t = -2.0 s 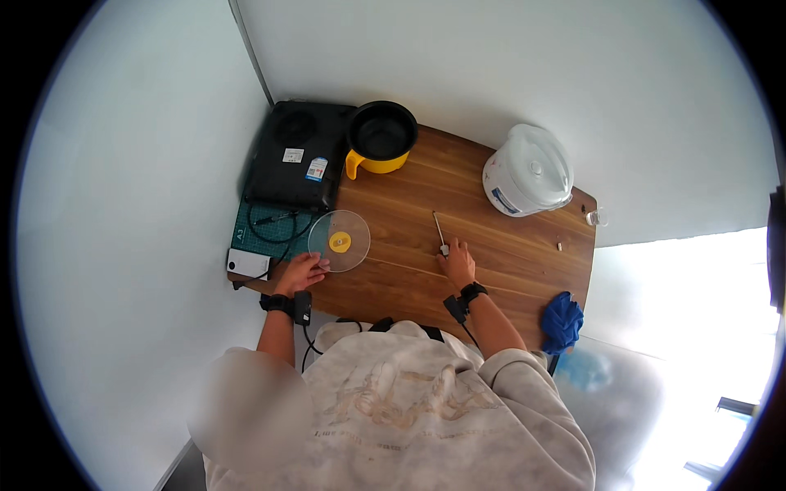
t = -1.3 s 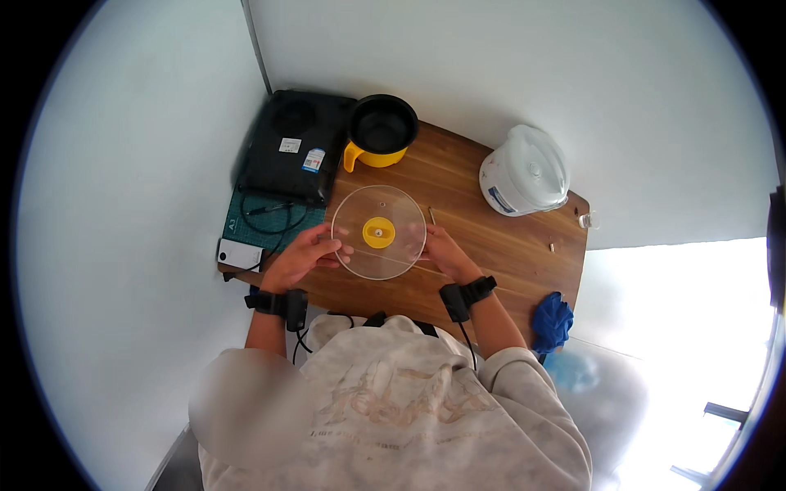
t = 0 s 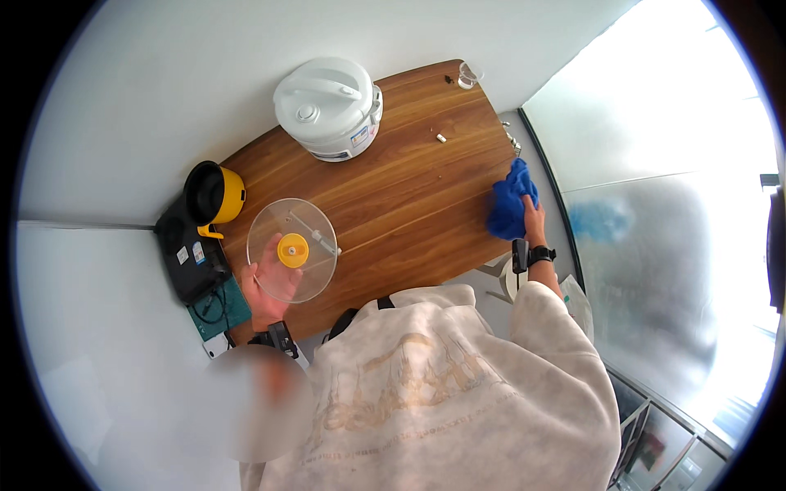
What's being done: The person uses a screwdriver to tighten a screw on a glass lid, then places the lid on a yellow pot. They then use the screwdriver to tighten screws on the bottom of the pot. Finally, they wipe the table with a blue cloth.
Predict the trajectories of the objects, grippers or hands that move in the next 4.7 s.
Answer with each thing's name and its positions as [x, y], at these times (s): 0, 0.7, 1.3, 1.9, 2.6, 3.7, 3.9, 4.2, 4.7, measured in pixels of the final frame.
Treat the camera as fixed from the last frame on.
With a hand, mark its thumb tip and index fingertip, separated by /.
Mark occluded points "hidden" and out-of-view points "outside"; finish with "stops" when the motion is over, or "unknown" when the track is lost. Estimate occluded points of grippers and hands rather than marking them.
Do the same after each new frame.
glass lid with yellow knob: [292, 250] [277, 215] [266, 263] [266, 269] [266, 264] [246, 272] [238, 274] [239, 265] [255, 247]
blue cloth: [511, 203] [248, 291] [283, 250] [276, 225] [267, 260] [292, 268] [290, 258] [232, 273] [284, 304]
left hand: [253, 263]/[281, 234] [224, 241]/[269, 213] [207, 263]/[243, 234] [208, 270]/[233, 241] [242, 282]/[247, 255] [237, 276]/[242, 258] [232, 278]/[233, 258] [232, 263]/[238, 243] [235, 249]/[235, 244]
right hand: [521, 196]/[524, 193] [284, 278]/[280, 241] [312, 232]/[304, 206] [310, 205]/[303, 178] [289, 239]/[281, 213] [334, 235]/[309, 229] [341, 216]/[317, 208] [290, 269]/[262, 229] [332, 290]/[307, 265]

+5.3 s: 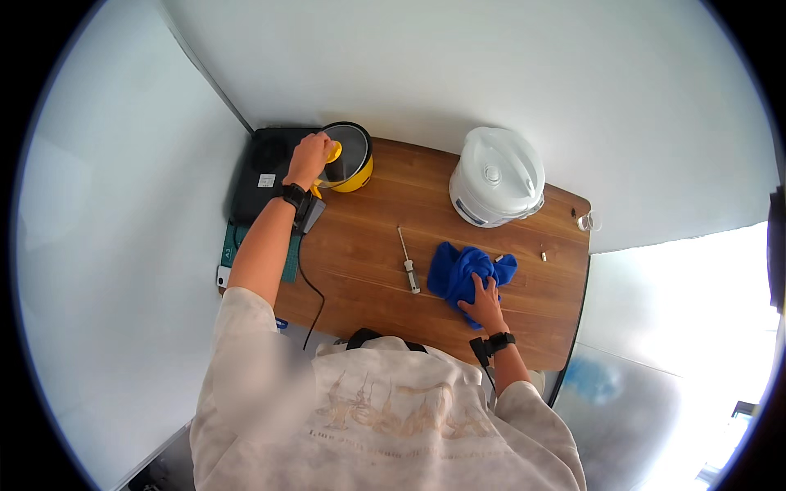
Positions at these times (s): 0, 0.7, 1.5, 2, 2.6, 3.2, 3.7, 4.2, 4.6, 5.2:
blue cloth: [464, 275] [462, 276] [466, 283] [453, 275] [412, 175] [395, 202] [315, 331] [382, 226] [407, 210] [399, 209]
screwdriver with grey handle: [408, 263] [408, 263] [408, 262] [393, 260] [295, 293] [276, 318] [253, 341] [260, 336] [262, 329] [262, 338]
left hand: [333, 142]/[326, 145] [339, 142]/[329, 143] [411, 263]/[397, 274] [397, 263]/[388, 265] [297, 299]/[298, 299] [277, 325]/[281, 325] [256, 346]/[259, 344] [263, 340]/[267, 337] [264, 335]/[268, 333] [265, 344]/[268, 343]
right hand: [460, 304]/[475, 272] [462, 301]/[472, 273] [475, 297]/[484, 277] [435, 296]/[451, 262] [393, 181]/[414, 156] [380, 217]/[380, 196] [308, 352]/[292, 349] [387, 221]/[405, 190] [404, 198]/[427, 164] [394, 192]/[384, 168]

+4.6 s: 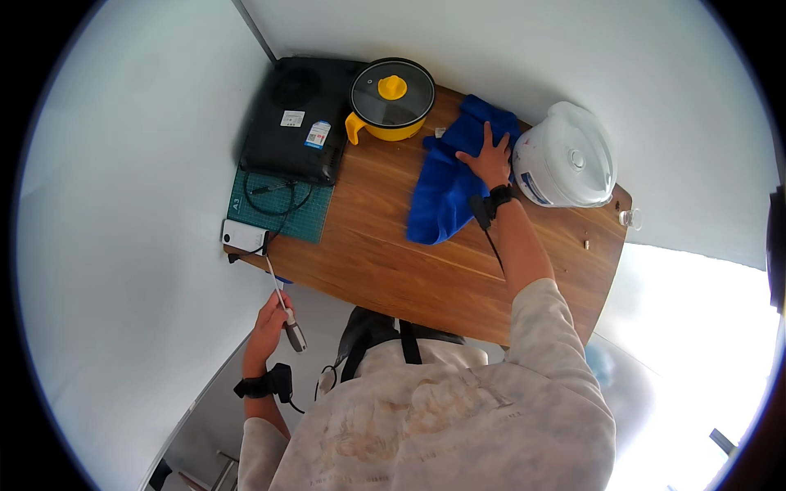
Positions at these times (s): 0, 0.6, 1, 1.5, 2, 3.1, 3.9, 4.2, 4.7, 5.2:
blue cloth: [457, 169] [447, 168] [419, 204] [377, 291] [428, 226] [512, 344] [465, 225] [341, 280] [368, 267] [483, 279]
screwdriver with grey handle: [286, 311] [286, 320] [293, 309] [284, 327] [294, 305] [374, 252] [301, 299] [274, 311] [266, 320] [306, 278]
left hand: [285, 312]/[289, 309] [284, 320]/[287, 318] [291, 311]/[295, 308] [282, 328]/[285, 325] [293, 307]/[296, 304] [374, 257]/[377, 257] [299, 298]/[303, 296] [273, 314]/[276, 310] [262, 322]/[267, 316] [306, 280]/[310, 277]
right hand: [455, 156]/[486, 122] [442, 147]/[434, 118] [404, 193]/[392, 164] [346, 322]/[333, 326] [432, 226]/[424, 189] [514, 350]/[531, 330] [461, 235]/[482, 207] [348, 290]/[330, 276] [388, 271]/[378, 245] [492, 307]/[489, 285]

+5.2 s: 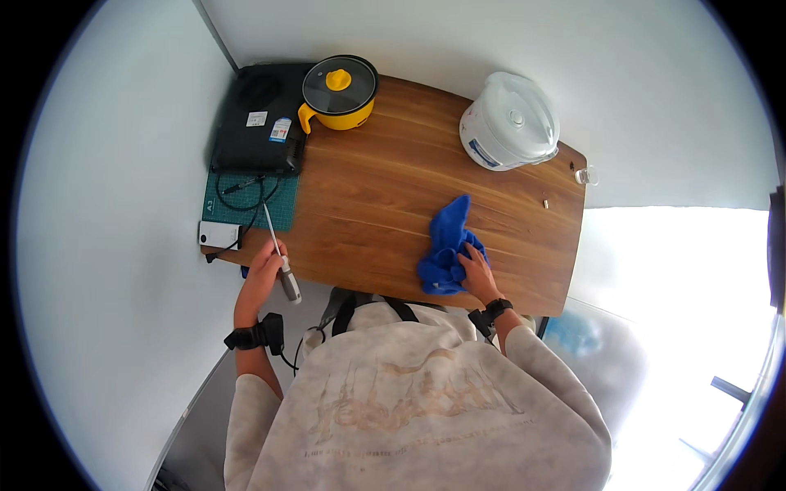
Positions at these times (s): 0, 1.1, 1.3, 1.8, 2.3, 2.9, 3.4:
blue cloth: [450, 249] [309, 277] [302, 265] [244, 194] stops
screwdriver with grey handle: [281, 258] [251, 295] [248, 293] [251, 280] [359, 220] [377, 214] [301, 238]
left hand: [281, 258]/[284, 255] [250, 297]/[253, 294] [247, 294]/[250, 290] [249, 280]/[253, 275] [359, 220]/[360, 218] [378, 208]/[379, 214] [296, 232]/[302, 232]
right hand: [462, 274]/[456, 253] [321, 272]/[303, 271] [298, 262]/[280, 252] [293, 217]/[285, 188] [388, 248]/[389, 236] [534, 135]/[541, 124] [532, 119]/[539, 112]

